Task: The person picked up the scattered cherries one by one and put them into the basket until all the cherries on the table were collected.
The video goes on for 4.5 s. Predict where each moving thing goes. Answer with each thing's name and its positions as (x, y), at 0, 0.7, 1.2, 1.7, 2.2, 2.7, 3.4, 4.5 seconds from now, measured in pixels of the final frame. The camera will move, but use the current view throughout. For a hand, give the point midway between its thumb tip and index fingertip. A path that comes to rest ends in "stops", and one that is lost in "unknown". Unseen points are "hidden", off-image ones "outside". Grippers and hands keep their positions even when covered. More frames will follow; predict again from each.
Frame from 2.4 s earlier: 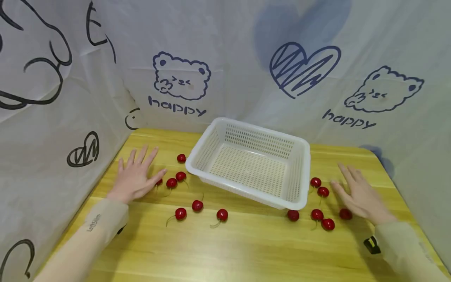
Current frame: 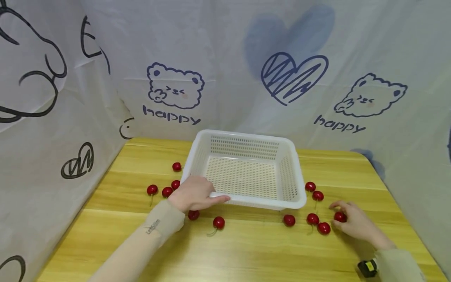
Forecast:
red cherry: (340, 217) (337, 204) (313, 175) (275, 157) (251, 150) (223, 155) (207, 173) (207, 173)
left hand: (216, 198) (223, 198) (222, 181) (199, 153) (193, 158) stops
right hand: (323, 211) (322, 198) (301, 171) (266, 154) (243, 149) (217, 154) (225, 145) (312, 174)

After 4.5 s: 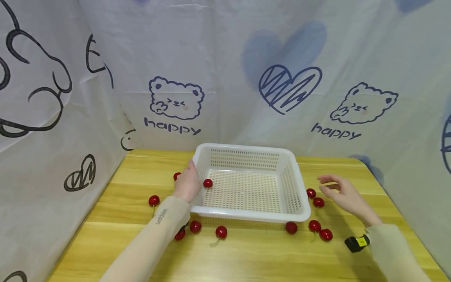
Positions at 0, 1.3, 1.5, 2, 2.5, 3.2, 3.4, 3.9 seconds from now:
red cherry: (319, 202) (320, 205) (321, 207) (321, 210) (320, 213) (322, 195) (326, 187) (317, 167)
right hand: (312, 181) (307, 204) (307, 206) (308, 208) (308, 211) (310, 194) (313, 185) (305, 164)

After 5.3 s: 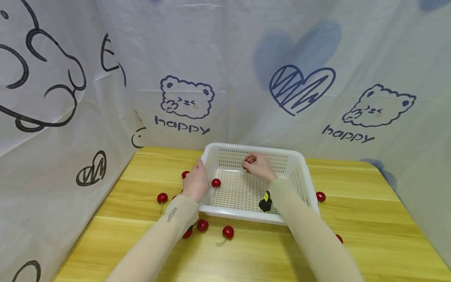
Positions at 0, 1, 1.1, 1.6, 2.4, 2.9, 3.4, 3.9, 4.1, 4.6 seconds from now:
red cherry: (247, 163) (227, 171) stops
right hand: (240, 161) (235, 148) (238, 146) (257, 142) (313, 165) (323, 185) (313, 190) (308, 197) (308, 197) (314, 202)

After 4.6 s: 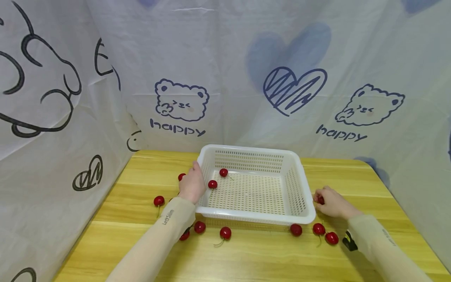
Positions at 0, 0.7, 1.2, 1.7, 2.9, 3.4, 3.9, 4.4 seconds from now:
red cherry: (321, 200) (327, 193) (330, 180) (315, 160) (245, 156) (233, 169) (225, 171) (225, 171)
right hand: (310, 201) (314, 194) (316, 180) (301, 160) (237, 156) (228, 169) (231, 162) (249, 154)

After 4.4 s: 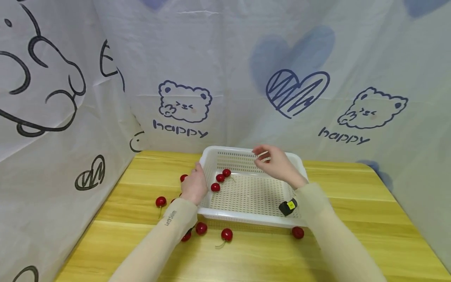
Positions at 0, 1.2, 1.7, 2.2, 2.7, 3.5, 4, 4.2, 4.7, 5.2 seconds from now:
red cherry: (334, 241) (334, 241) (333, 241) (329, 237) (329, 224) (332, 220) (338, 219) (341, 217) (345, 206) (336, 189)
red cherry: (321, 232) (321, 232) (321, 232) (316, 233) (320, 221) (321, 215) stops
right hand: (251, 156) (315, 216) (312, 232) (307, 227) (309, 217) (316, 213) (322, 213) (326, 213) (328, 202) (321, 185)

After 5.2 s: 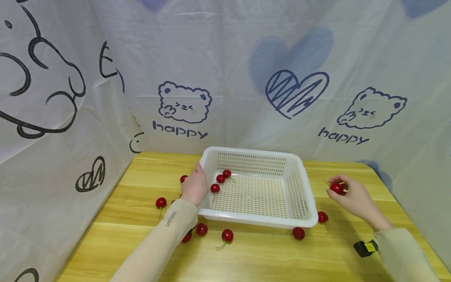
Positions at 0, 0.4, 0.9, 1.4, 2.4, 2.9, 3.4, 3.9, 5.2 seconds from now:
red cherry: (337, 189) (322, 175) (290, 163) (259, 161) (236, 172) (233, 183) stops
left hand: (201, 170) (201, 169) (201, 169) (201, 170) (201, 170) (201, 170) (200, 170) (188, 163) (168, 207)
right hand: (321, 185) (308, 172) (278, 162) (250, 162) (231, 176) (230, 175) (236, 168) (255, 200) (269, 217)

